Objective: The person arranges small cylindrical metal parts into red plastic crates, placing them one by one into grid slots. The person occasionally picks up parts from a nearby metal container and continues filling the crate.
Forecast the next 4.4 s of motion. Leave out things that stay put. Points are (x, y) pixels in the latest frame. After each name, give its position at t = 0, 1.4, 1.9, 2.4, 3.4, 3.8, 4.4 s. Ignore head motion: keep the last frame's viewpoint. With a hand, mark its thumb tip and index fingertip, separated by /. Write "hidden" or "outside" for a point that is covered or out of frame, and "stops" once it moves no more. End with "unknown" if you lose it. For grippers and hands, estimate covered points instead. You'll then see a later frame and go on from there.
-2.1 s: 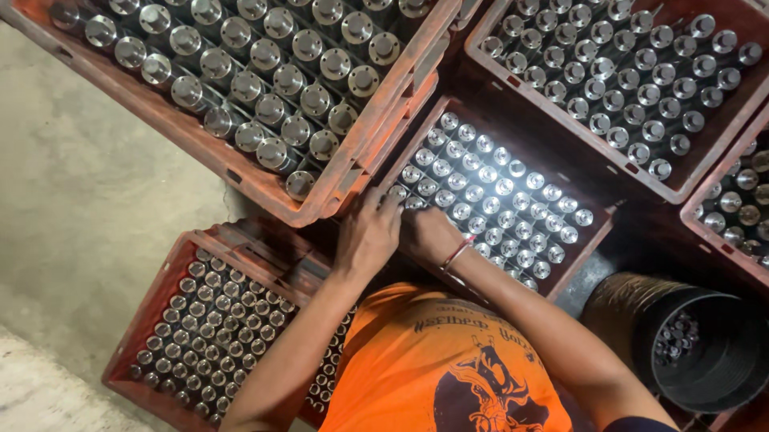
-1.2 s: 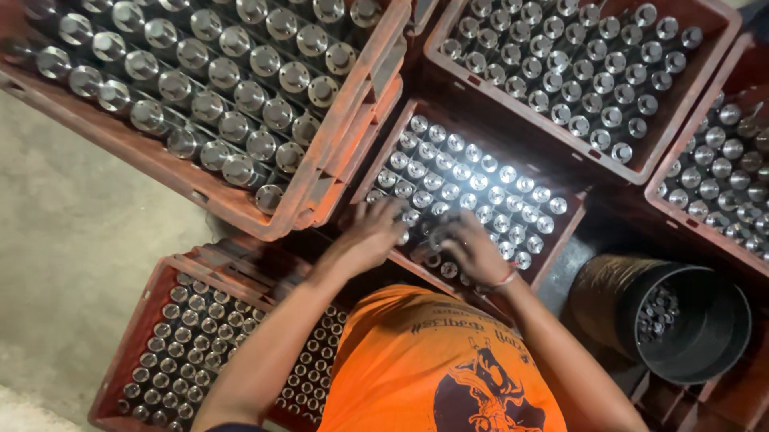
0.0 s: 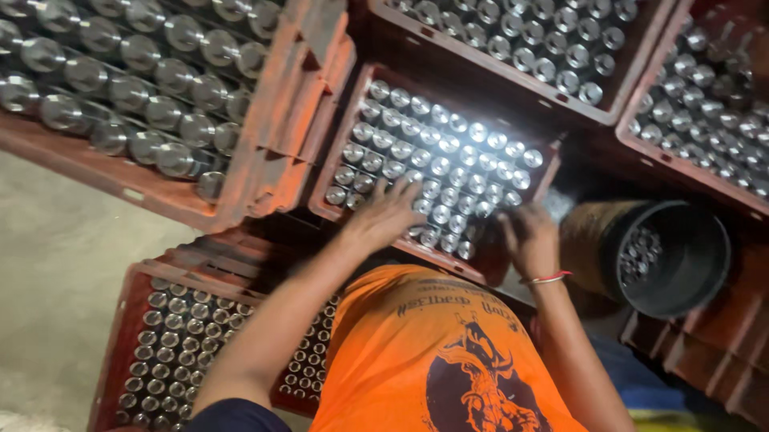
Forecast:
handful of small metal parts: hidden (620, 227) (682, 251) (660, 270) (661, 270) (677, 268) (674, 252)
left hand: (417, 232)/(420, 227) (413, 213)/(411, 200) (465, 202)/(469, 187) (450, 125)/(438, 104) (446, 116)/(435, 90) (450, 123)/(460, 104) (550, 185)/(541, 167)
right hand: (500, 221)/(500, 213) (603, 229)/(611, 208) (687, 228)/(686, 227) (706, 254)/(677, 253) (720, 258)/(687, 262) (725, 251)/(696, 260) (720, 239)/(693, 242)

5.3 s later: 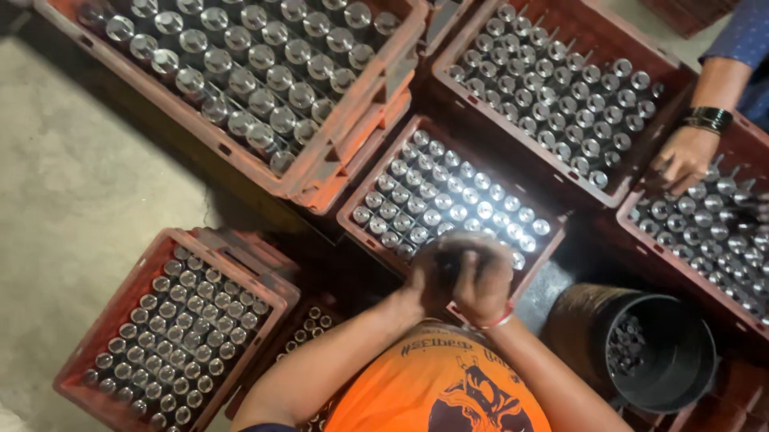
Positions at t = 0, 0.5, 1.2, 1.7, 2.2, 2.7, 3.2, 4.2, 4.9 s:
handful of small metal parts: (452, 260) (430, 299) (396, 297) (403, 295) (399, 271) (401, 264) (398, 258) (389, 278) (388, 283)
left hand: (451, 243)/(467, 245) (440, 306)/(439, 304) (401, 275)/(410, 275) (406, 272)/(412, 275) (404, 276)/(408, 277) (407, 260)/(406, 260) (401, 246)/(403, 246) (391, 269)/(394, 277) (395, 286)/(391, 287)
right hand: (472, 248)/(462, 239) (441, 161)/(443, 156) (423, 202)/(431, 194) (425, 269)/(419, 262) (419, 159)/(416, 153) (427, 206)/(434, 190) (413, 233)/(410, 229) (413, 203)/(411, 191) (421, 214)/(414, 214)

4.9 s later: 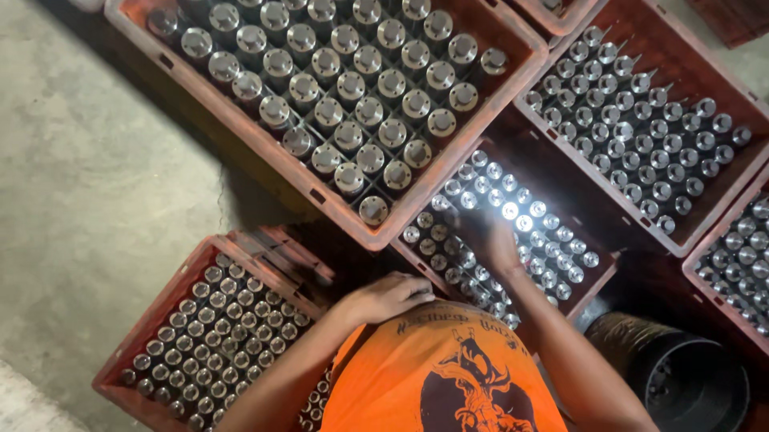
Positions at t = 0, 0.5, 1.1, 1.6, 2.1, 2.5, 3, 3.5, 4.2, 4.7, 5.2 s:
handful of small metal parts: (421, 293) (419, 287) (417, 281) (417, 282) (406, 290) (404, 285) (410, 301) (394, 285) (408, 294) (406, 282) (416, 286)
left hand: (430, 298)/(423, 297) (416, 291)/(409, 291) (422, 257)/(424, 281) (416, 254)/(427, 275) (414, 271)/(411, 294) (407, 260)/(412, 284) (421, 307)/(413, 302) (408, 280)/(404, 289) (411, 274)/(421, 289) (414, 262)/(421, 274) (429, 268)/(431, 282)
right hand: (458, 225)/(450, 224) (439, 220)/(435, 200) (435, 249)/(435, 234) (434, 254)/(431, 244) (425, 234)/(420, 220) (420, 254)/(419, 248) (423, 225)/(416, 220) (416, 248)/(408, 233) (422, 251)/(423, 241) (427, 261)/(419, 243) (436, 287)/(433, 272)

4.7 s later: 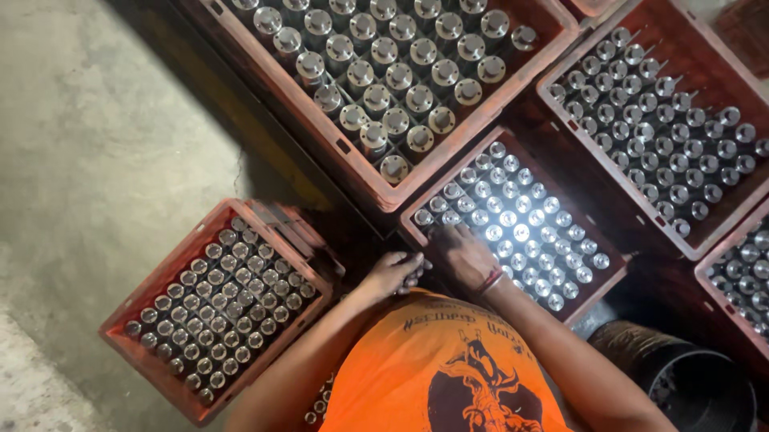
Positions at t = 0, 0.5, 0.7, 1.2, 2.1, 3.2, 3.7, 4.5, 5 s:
handful of small metal parts: (412, 275) (422, 279) (418, 273) (422, 282) (439, 277) (436, 276) (419, 277) (442, 276) (431, 274)
left hand: (422, 255)/(428, 268) (437, 263)/(438, 277) (434, 249)/(436, 263) (433, 267)/(438, 280) (452, 275)/(450, 283) (445, 267)/(446, 275) (429, 281)/(427, 284) (449, 274)/(438, 279) (437, 279)/(436, 283)
right hand: (436, 254)/(430, 236) (443, 279)/(441, 264) (460, 229)/(458, 222) (438, 253)/(441, 229) (469, 209)/(466, 201) (482, 225)/(475, 228) (474, 217)/(471, 208) (466, 236)/(466, 233) (475, 209)/(479, 197)

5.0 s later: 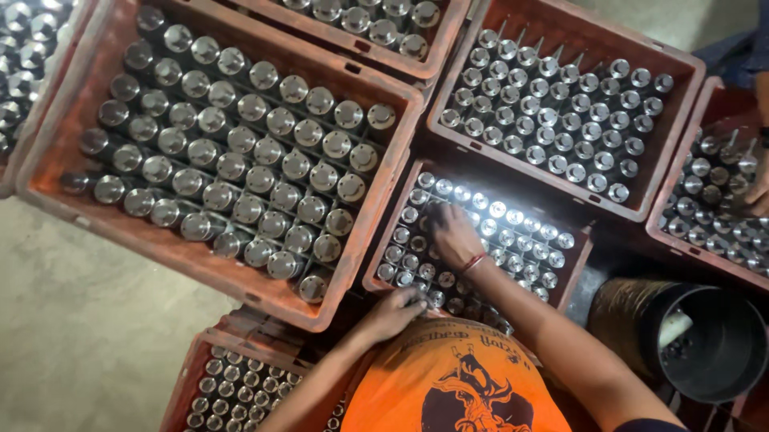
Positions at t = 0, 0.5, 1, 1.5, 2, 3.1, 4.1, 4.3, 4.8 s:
handful of small metal parts: (419, 300) (414, 280) (417, 273) (424, 287) (415, 282) (418, 295) (554, 323) (557, 321) (489, 327)
left hand: (426, 303)/(427, 306) (423, 262)/(428, 265) (428, 256)/(432, 254) (432, 273)/(434, 270) (430, 271)/(424, 264) (416, 280)/(428, 275) (560, 332)/(556, 326) (565, 330)/(559, 322) (495, 326)/(497, 324)
right hand: (431, 225)/(431, 211) (419, 224)/(424, 210) (430, 252)/(429, 258) (449, 197)/(443, 174) (445, 222)/(442, 201) (459, 195)/(459, 179) (445, 175)/(457, 163) (448, 173)/(455, 161) (437, 179)/(447, 165)

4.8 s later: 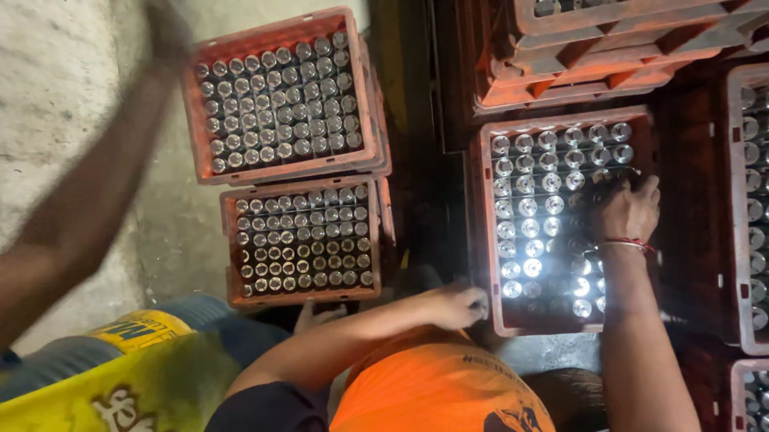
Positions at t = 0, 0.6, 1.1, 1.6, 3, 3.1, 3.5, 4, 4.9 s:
handful of small metal parts: (478, 307) hidden hidden hidden (467, 257) (478, 262) (458, 258) (453, 241) (480, 245)
left hand: (485, 312)/(485, 314) (403, 289)/(399, 287) (424, 323)/(427, 317) (421, 306)/(418, 304) (493, 257)/(497, 257) (497, 263)/(508, 262) (477, 256)/(473, 268) (472, 239)/(470, 239) (497, 239)/(499, 242)
right hand: (601, 183)/(620, 187) (450, 227)/(450, 225) (363, 249)/(373, 236) (385, 240)/(401, 224) (482, 266)/(499, 240) (492, 271)/(507, 257) (552, 255)/(556, 253) (585, 201)/(588, 198) (555, 223)/(549, 221)

